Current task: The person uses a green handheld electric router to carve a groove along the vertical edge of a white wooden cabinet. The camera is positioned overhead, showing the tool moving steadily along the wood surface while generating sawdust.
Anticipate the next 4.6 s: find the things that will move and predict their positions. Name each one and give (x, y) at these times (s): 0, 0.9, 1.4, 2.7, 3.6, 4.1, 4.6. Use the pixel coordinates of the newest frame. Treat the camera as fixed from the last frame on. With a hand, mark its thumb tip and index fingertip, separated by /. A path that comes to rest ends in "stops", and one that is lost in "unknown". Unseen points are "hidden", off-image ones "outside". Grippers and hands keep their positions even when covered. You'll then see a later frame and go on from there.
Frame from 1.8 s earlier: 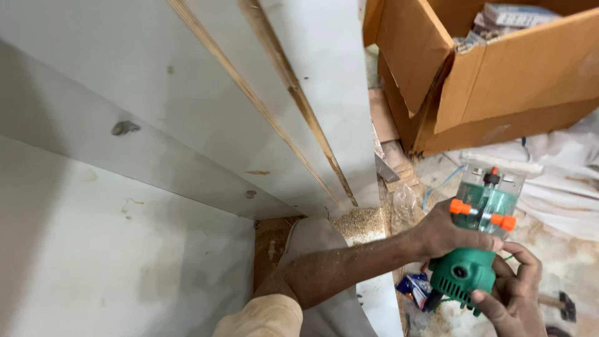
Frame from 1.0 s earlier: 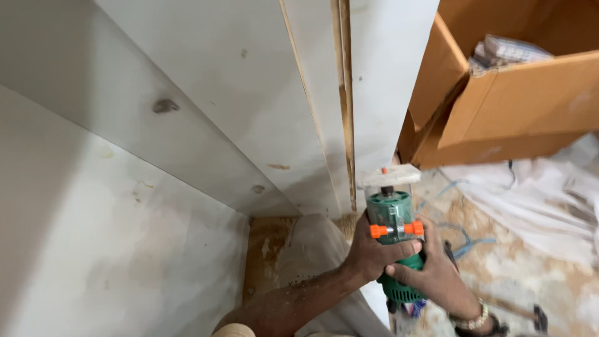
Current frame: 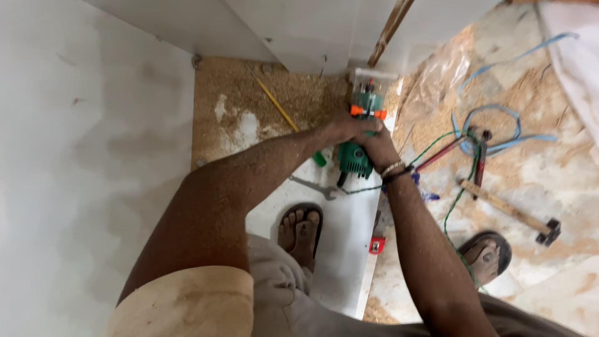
green electric trim router: (363, 126) (356, 130) (359, 122) (400, 132) (361, 120) (356, 120) (363, 117)
left hand: (380, 127)/(377, 119) (366, 129)/(356, 124) (368, 166)/(357, 142) (365, 112)/(346, 88) (371, 152)/(360, 146) (372, 158)/(351, 144) (381, 154)/(342, 122)
right hand: (352, 136)/(353, 126) (345, 138)/(350, 127) (350, 130)/(350, 125) (392, 147)/(393, 136) (355, 130)/(356, 124) (342, 122)/(351, 115) (346, 115)/(356, 102)

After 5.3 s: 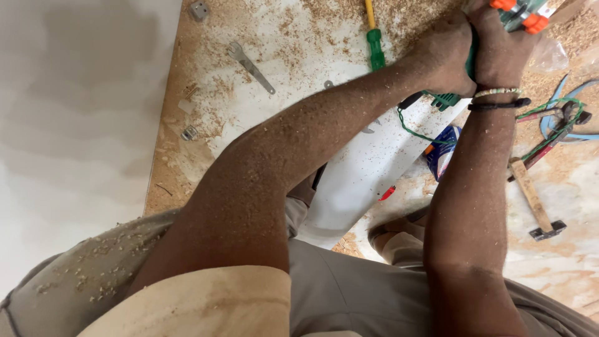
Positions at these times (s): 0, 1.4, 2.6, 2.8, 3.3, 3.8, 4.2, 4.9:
green electric trim router: (485, 39) (550, 136) (502, 50) (499, 47) (502, 39) (499, 38) (497, 36) (491, 82)
left hand: (476, 91)/(464, 17) (505, 48)/outside (488, 114)/(452, 70) (482, 105)/(467, 78) (479, 107)/(457, 60) (481, 104)/(454, 47) (476, 102)/(453, 48) (471, 138)/(458, 89)
right hand: (487, 12)/(496, 7) (570, 139)/(541, 115) (510, 49)/(481, 43) (521, 39)/(482, 33) (496, 35)/(480, 38) (498, 29)/(478, 34) (497, 27)/(478, 34) (503, 84)/(475, 71)

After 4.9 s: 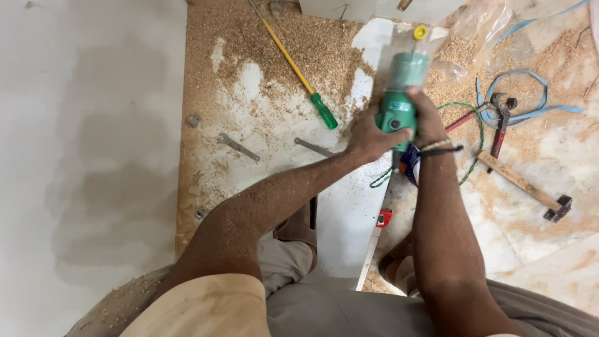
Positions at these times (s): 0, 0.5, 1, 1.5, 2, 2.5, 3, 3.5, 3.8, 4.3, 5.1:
green electric trim router: (403, 89) (450, 78) (431, 90) (397, 75) (390, 66) (394, 58) (389, 59) (391, 57) (391, 54) (390, 49) (393, 47)
left hand: (409, 133)/(387, 102) (439, 129)/(431, 114) (413, 137)/(425, 126) (396, 116)/(390, 103) (396, 110)/(390, 102) (395, 105)/(389, 92) (393, 102)/(387, 93) (394, 101)/(387, 89) (395, 101)/(388, 86) (397, 97)/(390, 83) (400, 71)/(387, 41)
right hand: (408, 88)/(393, 86) (445, 81)/(439, 76) (434, 80)/(413, 72) (391, 67)/(386, 67) (388, 57)/(381, 58) (389, 50)/(382, 51) (384, 51)/(378, 52) (387, 50)/(379, 49) (386, 48)/(380, 49) (385, 44)/(378, 44) (389, 39)/(382, 27)

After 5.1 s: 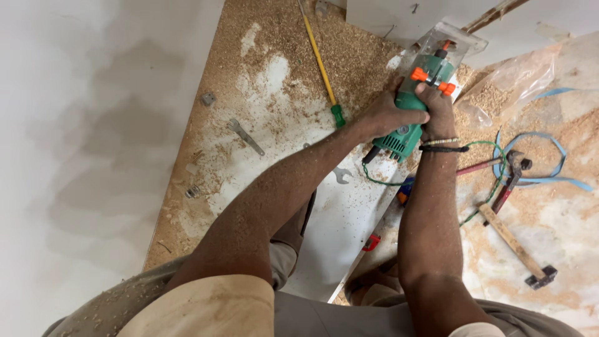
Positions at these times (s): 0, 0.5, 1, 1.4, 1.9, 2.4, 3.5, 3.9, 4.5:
green electric trim router: (423, 95) (432, 92) (437, 87) (441, 85) (445, 84) (453, 82) (469, 94) (476, 91) (473, 123)
left hand: (425, 119)/(416, 88) (434, 120)/(425, 105) (440, 115)/(429, 101) (443, 115)/(428, 101) (449, 113)/(433, 99) (455, 114)/(439, 104) (473, 125)/(453, 107) (478, 127)/(458, 107) (479, 160)/(463, 105)
right hand: (422, 87)/(417, 75) (431, 87)/(424, 70) (436, 81)/(427, 65) (441, 79)/(430, 64) (448, 76)/(434, 61) (455, 75)/(441, 59) (476, 84)/(463, 59) (482, 84)/(469, 57) (492, 114)/(461, 78)

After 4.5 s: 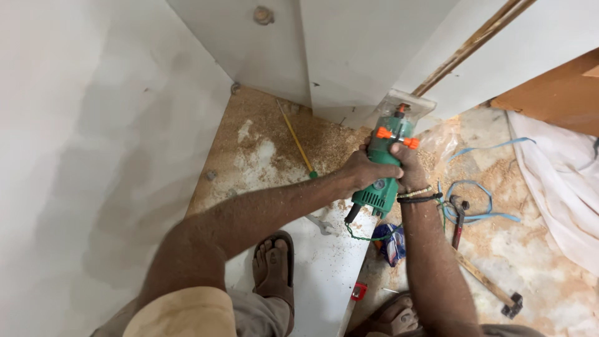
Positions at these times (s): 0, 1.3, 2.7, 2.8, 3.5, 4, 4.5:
green electric trim router: (389, 155) (395, 155) (403, 151) (404, 153) (405, 152) (408, 151) (410, 149)
left hand: (400, 175)/(383, 149) (406, 177)/(386, 150) (417, 176)/(392, 143) (418, 176)/(393, 142) (420, 175)/(393, 143) (424, 175)/(397, 143) (427, 174)/(399, 141)
right hand: (393, 145)/(374, 133) (396, 145)/(378, 137) (407, 140)/(386, 132) (408, 140)/(387, 131) (412, 139)/(389, 129) (414, 138)/(390, 129) (416, 135)/(391, 127)

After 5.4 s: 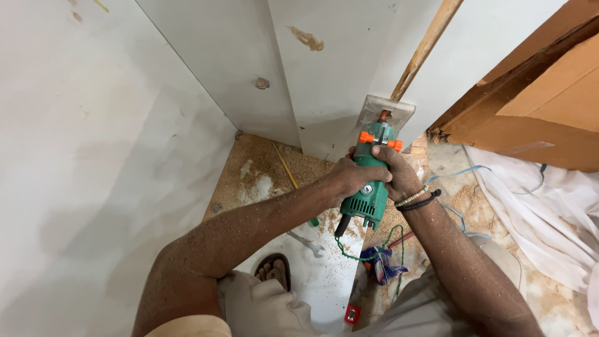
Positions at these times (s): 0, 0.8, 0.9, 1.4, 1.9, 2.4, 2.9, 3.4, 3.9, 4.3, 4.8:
green electric trim router: (374, 162) (373, 161) (373, 160) (367, 198) (383, 219) (423, 197) (404, 165) (388, 152) (390, 146) stops
left hand: (387, 177)/(369, 157) (387, 176)/(371, 159) (386, 177)/(374, 163) (379, 213)/(365, 197) (397, 228)/(389, 223) (431, 208)/(424, 205) (410, 168)/(417, 159) (395, 155)/(404, 147) (399, 148)/(407, 141) stops
right hand: (376, 149)/(360, 145) (376, 149)/(359, 145) (375, 151)/(359, 146) (369, 191)/(352, 182) (385, 208)/(365, 208) (409, 230)/(421, 201) (388, 202)/(406, 172) (365, 188)/(391, 155) (367, 185)/(391, 152) (367, 185)/(393, 156) (369, 183)/(395, 155)

